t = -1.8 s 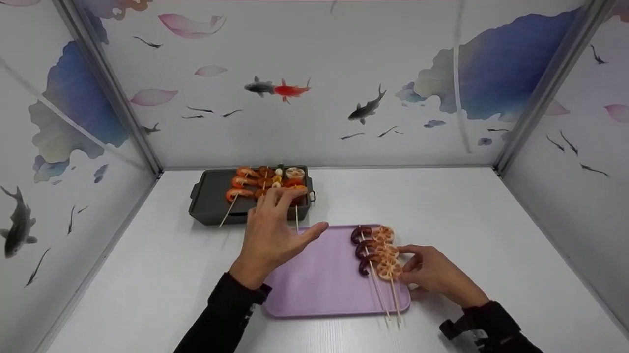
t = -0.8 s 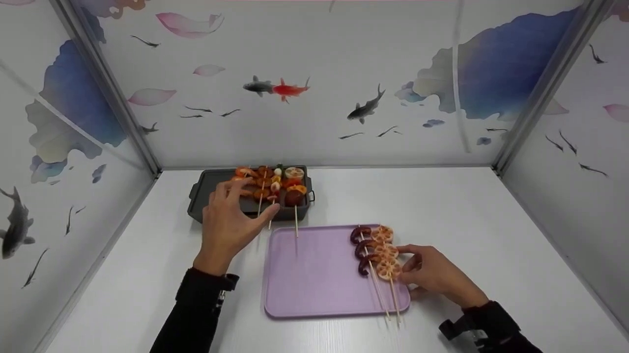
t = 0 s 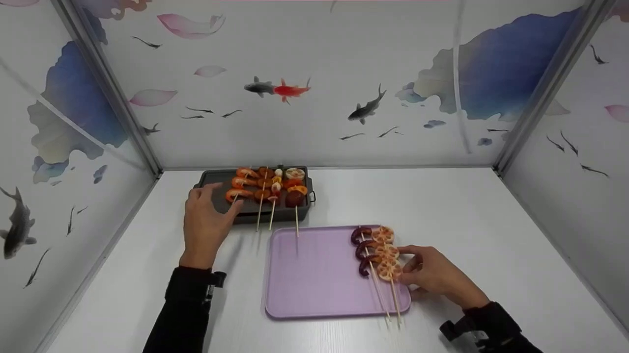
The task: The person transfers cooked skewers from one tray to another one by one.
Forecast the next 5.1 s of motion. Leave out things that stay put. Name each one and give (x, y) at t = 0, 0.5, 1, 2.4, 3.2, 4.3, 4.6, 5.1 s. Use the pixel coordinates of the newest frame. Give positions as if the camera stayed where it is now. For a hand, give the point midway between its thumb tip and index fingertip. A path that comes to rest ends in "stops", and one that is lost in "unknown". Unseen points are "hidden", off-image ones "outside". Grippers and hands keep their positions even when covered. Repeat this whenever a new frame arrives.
shrimp skewer: (243, 183) (243, 183) (243, 183) (237, 188) (234, 189) (229, 180) (230, 178) (236, 175)
left hand: (238, 196) (232, 206) (232, 214) (241, 225) (242, 226) (239, 219) (241, 218) (246, 217)

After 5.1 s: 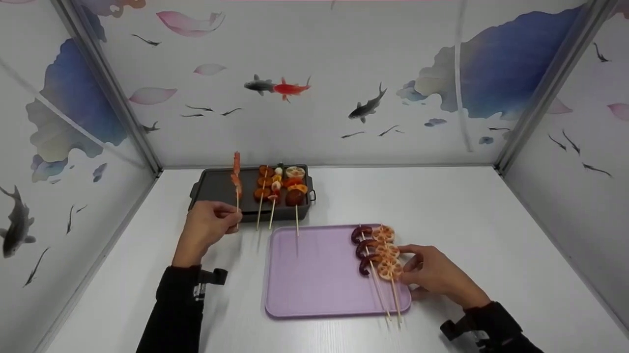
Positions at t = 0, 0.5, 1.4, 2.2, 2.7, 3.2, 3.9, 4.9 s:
shrimp skewer: (236, 174) (242, 168) (262, 166) (284, 171) (298, 178) (311, 186) (322, 198) (331, 218)
left hand: (246, 215) (252, 215) (269, 218) (288, 228) (300, 235) (310, 243) (323, 256) (335, 274)

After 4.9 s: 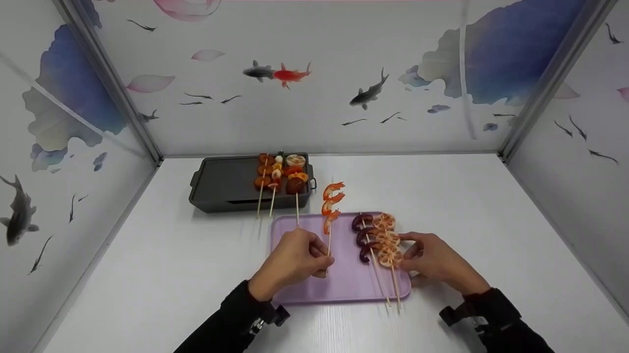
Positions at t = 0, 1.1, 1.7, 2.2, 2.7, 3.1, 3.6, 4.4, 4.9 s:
shrimp skewer: (331, 206) (339, 230) (344, 232) (348, 235) stops
left hand: (335, 261) (345, 282) (354, 284) (362, 287) (363, 287) (360, 280) (354, 270) (342, 246) (327, 223)

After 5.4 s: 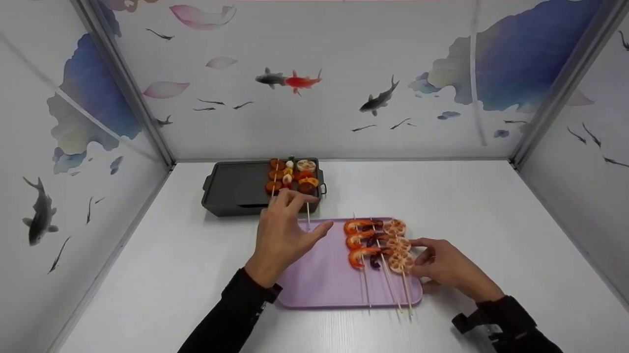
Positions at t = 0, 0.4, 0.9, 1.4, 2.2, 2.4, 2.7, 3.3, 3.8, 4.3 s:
left hand: (328, 214) (314, 201) (290, 184) (275, 188) (275, 204) (276, 206) (278, 210) (279, 212) (279, 212) (274, 210)

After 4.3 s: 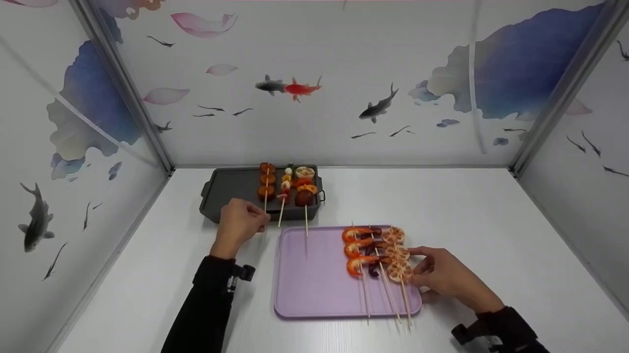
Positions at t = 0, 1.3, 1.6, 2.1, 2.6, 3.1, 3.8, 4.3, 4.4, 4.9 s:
skewer of three round brown slices: (267, 180) (273, 171) (278, 171) (289, 175) (309, 185) (321, 193) (331, 214) (332, 232) (333, 235) (338, 247)
left hand: (272, 218) (279, 217) (284, 218) (295, 224) (311, 236) (323, 247) (331, 270) (332, 288) (333, 292) (337, 302)

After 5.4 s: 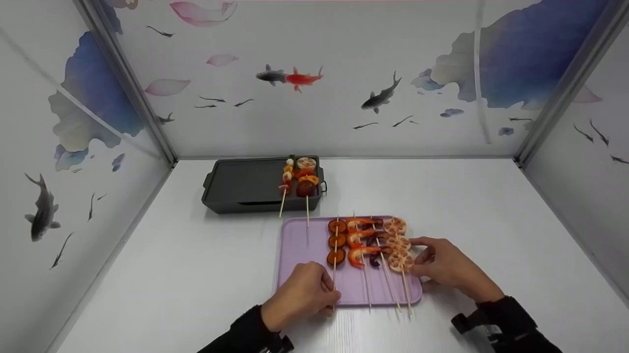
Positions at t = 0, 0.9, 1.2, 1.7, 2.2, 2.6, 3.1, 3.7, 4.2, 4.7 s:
left hand: (340, 296) (343, 295) (342, 291) (340, 272) (341, 251) (333, 230) (320, 204) (305, 185) (293, 183) (284, 192)

